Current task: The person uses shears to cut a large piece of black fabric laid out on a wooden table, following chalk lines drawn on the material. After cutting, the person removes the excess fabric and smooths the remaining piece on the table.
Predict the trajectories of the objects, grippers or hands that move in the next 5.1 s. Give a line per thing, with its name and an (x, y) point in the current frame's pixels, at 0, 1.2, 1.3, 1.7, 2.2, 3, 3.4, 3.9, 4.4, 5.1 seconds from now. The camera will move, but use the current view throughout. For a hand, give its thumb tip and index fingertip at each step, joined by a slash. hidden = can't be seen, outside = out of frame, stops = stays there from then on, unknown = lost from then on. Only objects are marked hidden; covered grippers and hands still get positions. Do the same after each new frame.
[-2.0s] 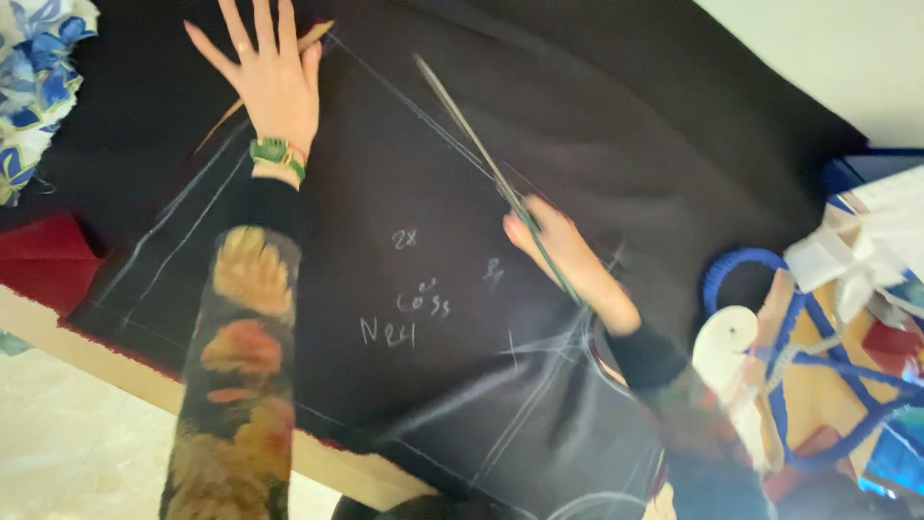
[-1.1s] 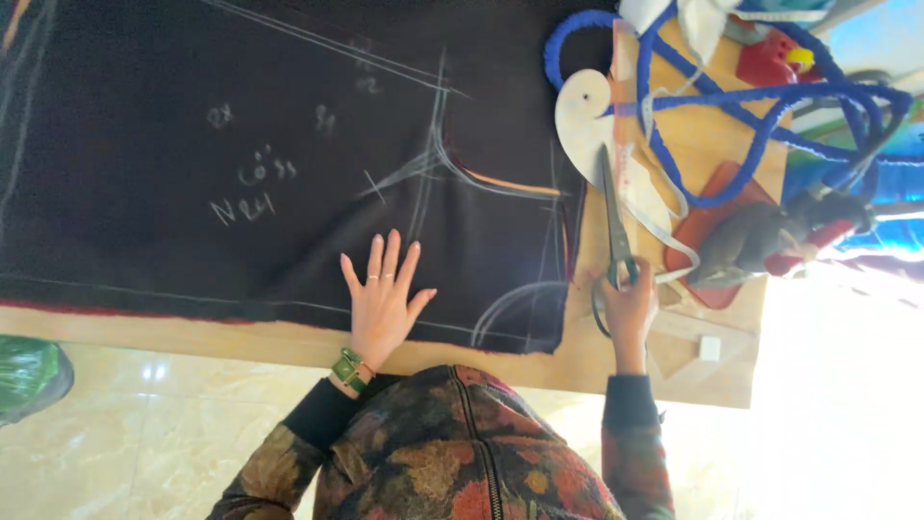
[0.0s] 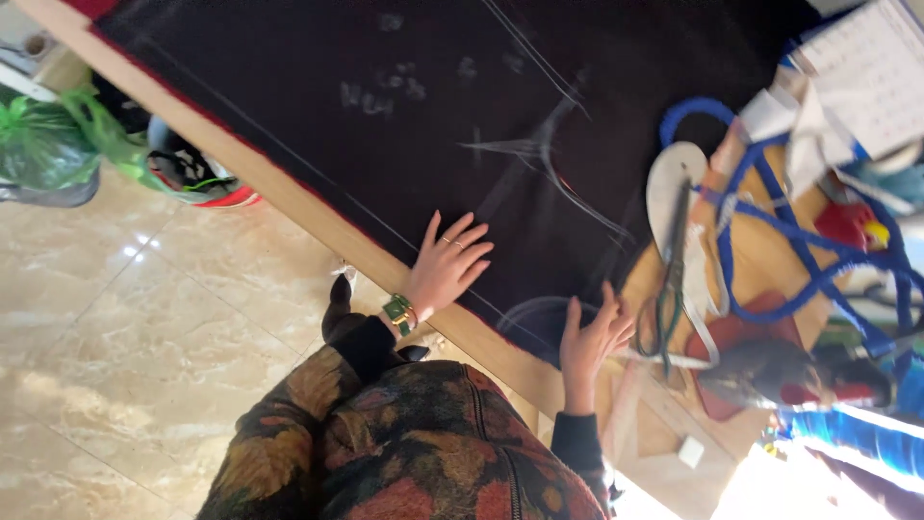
green-handled tailor's shears: (673, 274) (673, 274) (673, 274) (679, 279) (678, 279) (693, 416) (692, 456) (644, 418) (638, 417) (600, 391)
left hand: (491, 262)/(493, 244) (471, 308)/(503, 276) (491, 331)/(527, 300) (528, 346)/(564, 332) (583, 390)/(579, 383) (555, 362)/(548, 365) (563, 367)/(556, 378) (565, 370)/(558, 380) (567, 373)/(561, 382) (569, 381)/(561, 386)
right hand: (572, 302)/(606, 285) (612, 361)/(636, 360) (635, 353)/(658, 353) (651, 325)/(672, 305) (654, 320)/(679, 298) (734, 451)/(660, 420) (725, 473)/(684, 471) (666, 444)/(628, 399) (647, 434)/(619, 399) (607, 404)/(607, 411)

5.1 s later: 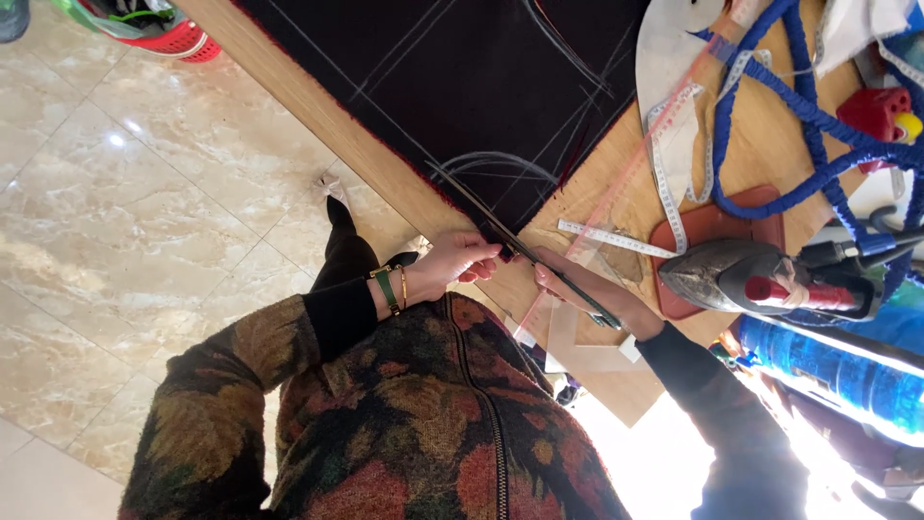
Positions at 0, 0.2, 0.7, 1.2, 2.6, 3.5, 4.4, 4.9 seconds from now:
green-handled tailor's shears: (523, 248) (524, 254) (528, 250) (472, 199) (371, 112) (329, 69) (360, 72) (303, 31)
narrow black and red fabric strip: hidden (486, 237) (480, 235) (472, 225) (450, 207) (411, 176) (349, 118) (333, 97)
left hand: (501, 249)/(493, 255) (502, 254)/(492, 258) (501, 255)/(492, 261) (501, 259)/(492, 261) (501, 273)/(497, 275) (472, 285)/(460, 279) (304, 45)/(274, 8) (278, 32)/(262, 18)
right hand: (527, 264)/(531, 278) (523, 255)/(534, 274) (543, 258)/(549, 281) (482, 210)/(490, 237) (364, 117)/(396, 150) (323, 70)/(358, 115) (372, 78)/(379, 109) (304, 40)/(332, 79)

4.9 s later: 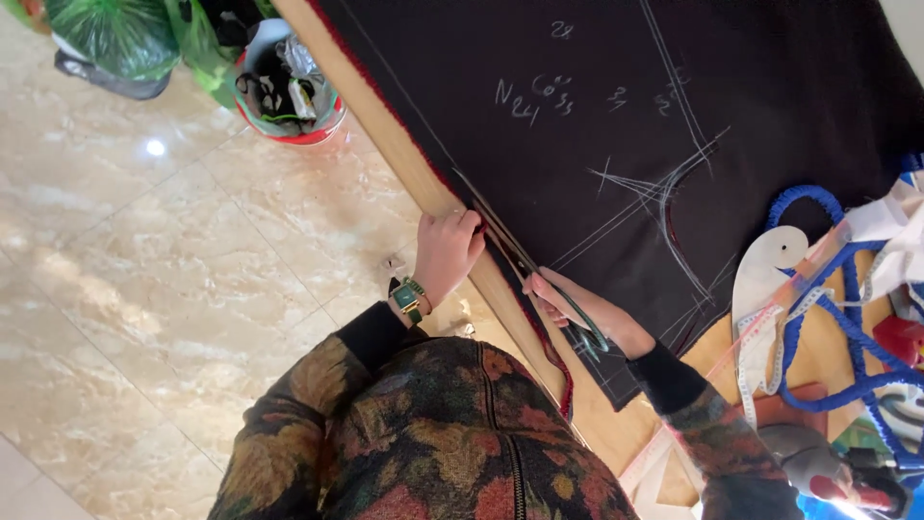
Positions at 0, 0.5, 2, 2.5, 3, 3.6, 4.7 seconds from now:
green-handled tailor's shears: (527, 264) (514, 243) (452, 162) (432, 131) (409, 95) (383, 66) (389, 64)
narrow black and red fabric strip: (517, 293) (504, 277) (471, 261) (472, 259) (470, 257) (471, 257) (440, 189)
left hand: (481, 236)/(474, 226) (475, 241)/(471, 235) (465, 256)/(460, 249) (466, 259)/(461, 252) (463, 260)/(459, 253) (464, 262)/(461, 254) outside
right hand: (531, 275)/(524, 285) (518, 239)/(507, 273) (447, 154)/(454, 194) (421, 124)/(434, 170) (393, 82)/(411, 132) (353, 35)/(382, 98) (368, 44)/(394, 96)

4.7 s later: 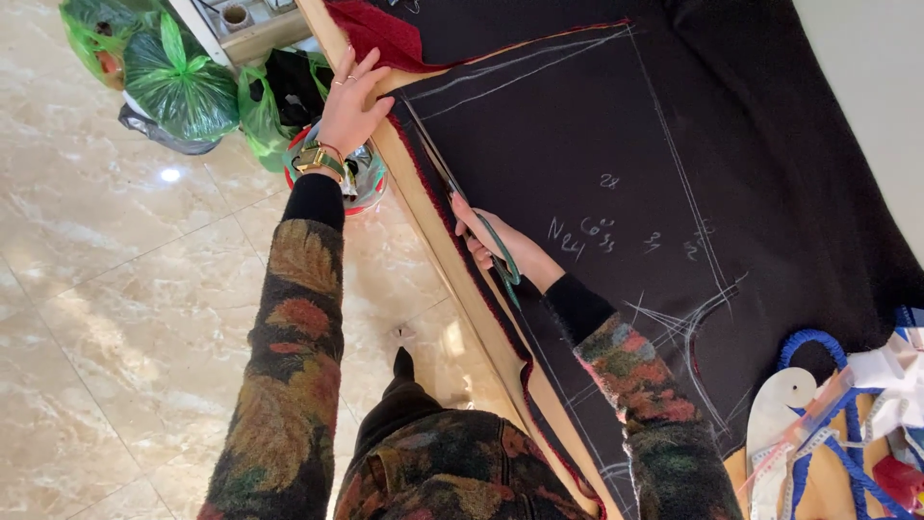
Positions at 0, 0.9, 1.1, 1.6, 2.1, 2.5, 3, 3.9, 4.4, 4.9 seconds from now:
green-handled tailor's shears: (461, 201) (472, 244) (547, 344) (725, 501) (736, 498) (748, 493) (748, 471) stops
chalk-marked black fabric panel: (595, 243) (595, 243) (595, 243) (595, 243) (595, 243) (595, 243) (595, 243) (572, 237) (579, 247) outside
narrow black and red fabric strip: (484, 296) (484, 296) (484, 296) (484, 316) (432, 334) (329, 258) (300, 115) hidden hidden hidden
left hand: (390, 96)/(390, 68) (379, 106)/(379, 74) (446, 194)/(425, 154) (543, 390)/(530, 322) (456, 341)/(465, 333) (285, 246)/(301, 245) (252, 65)/(266, 75) (479, 72)/(459, 42) (553, 24)/(557, 41) unknown
right hand: (451, 191)/(462, 229) (461, 247)/(483, 268) (537, 361)/(548, 345) (698, 495)/(723, 513) (702, 500)/(746, 509) (700, 505)/(742, 513) (615, 386)/(651, 385) (656, 471)/(671, 502) (724, 477)/(742, 478) unknown

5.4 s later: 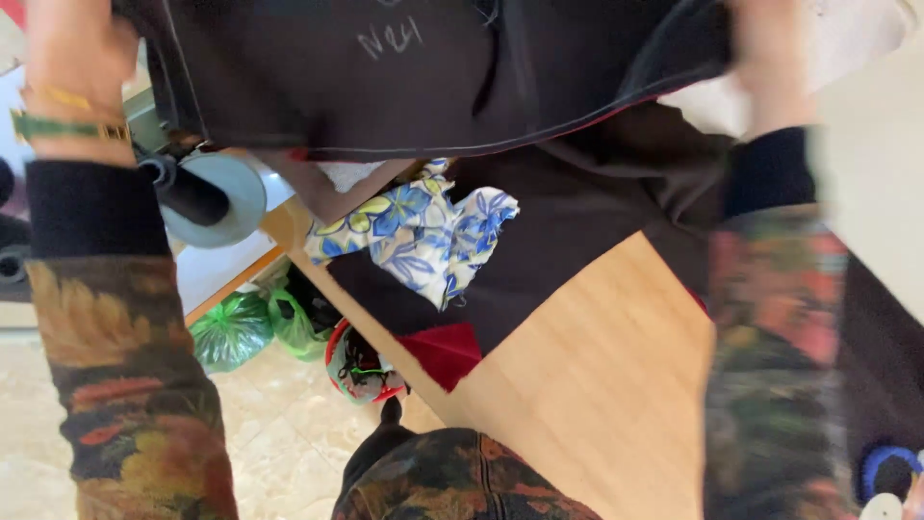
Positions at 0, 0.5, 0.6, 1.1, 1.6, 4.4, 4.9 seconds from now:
chalk-marked black fabric panel: (419, 58) (415, 80) (707, 230) (707, 230) (707, 230) (707, 230) hidden
large black fabric sheet: (606, 188) (606, 188) (606, 188) (606, 188) (771, 316) hidden (764, 333)
left hand: outside (203, 72)/(177, 82) (307, 136)/(258, 98) (548, 367)/(555, 326) (549, 350)/(551, 327) unknown
right hand: outside (609, 234)/(625, 220) (629, 307)/(650, 290) outside outside unknown

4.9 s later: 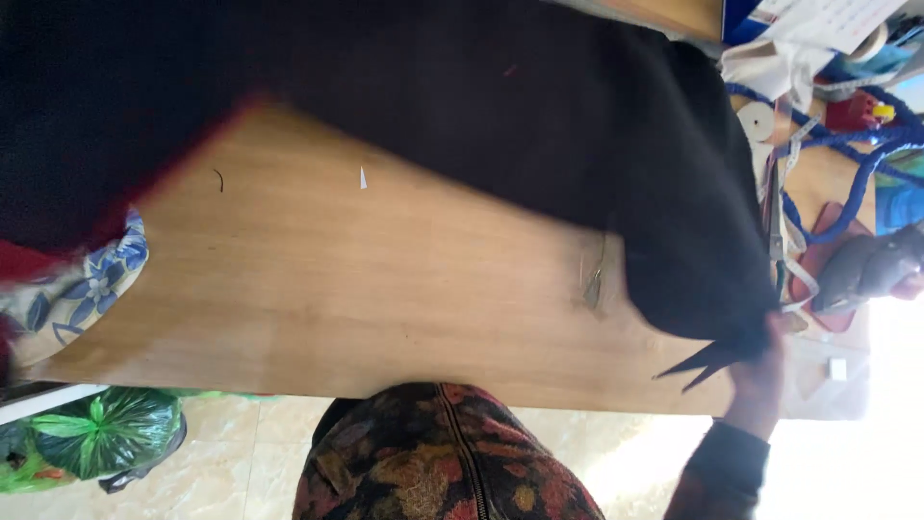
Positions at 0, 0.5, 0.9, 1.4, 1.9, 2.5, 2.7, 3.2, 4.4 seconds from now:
large black fabric sheet: (390, 79) (370, 148) (402, 141) (416, 155) (417, 173) (449, 177) (452, 176) (452, 177) (434, 180)
right hand: (753, 304)/(747, 291) (692, 399)/(704, 376) (690, 334)/(721, 332) (629, 321)/(650, 308) (665, 316)/(678, 304) (726, 165)/(729, 157) (723, 139)/(737, 128) (716, 110)/(727, 106) (617, 248)/(632, 223)

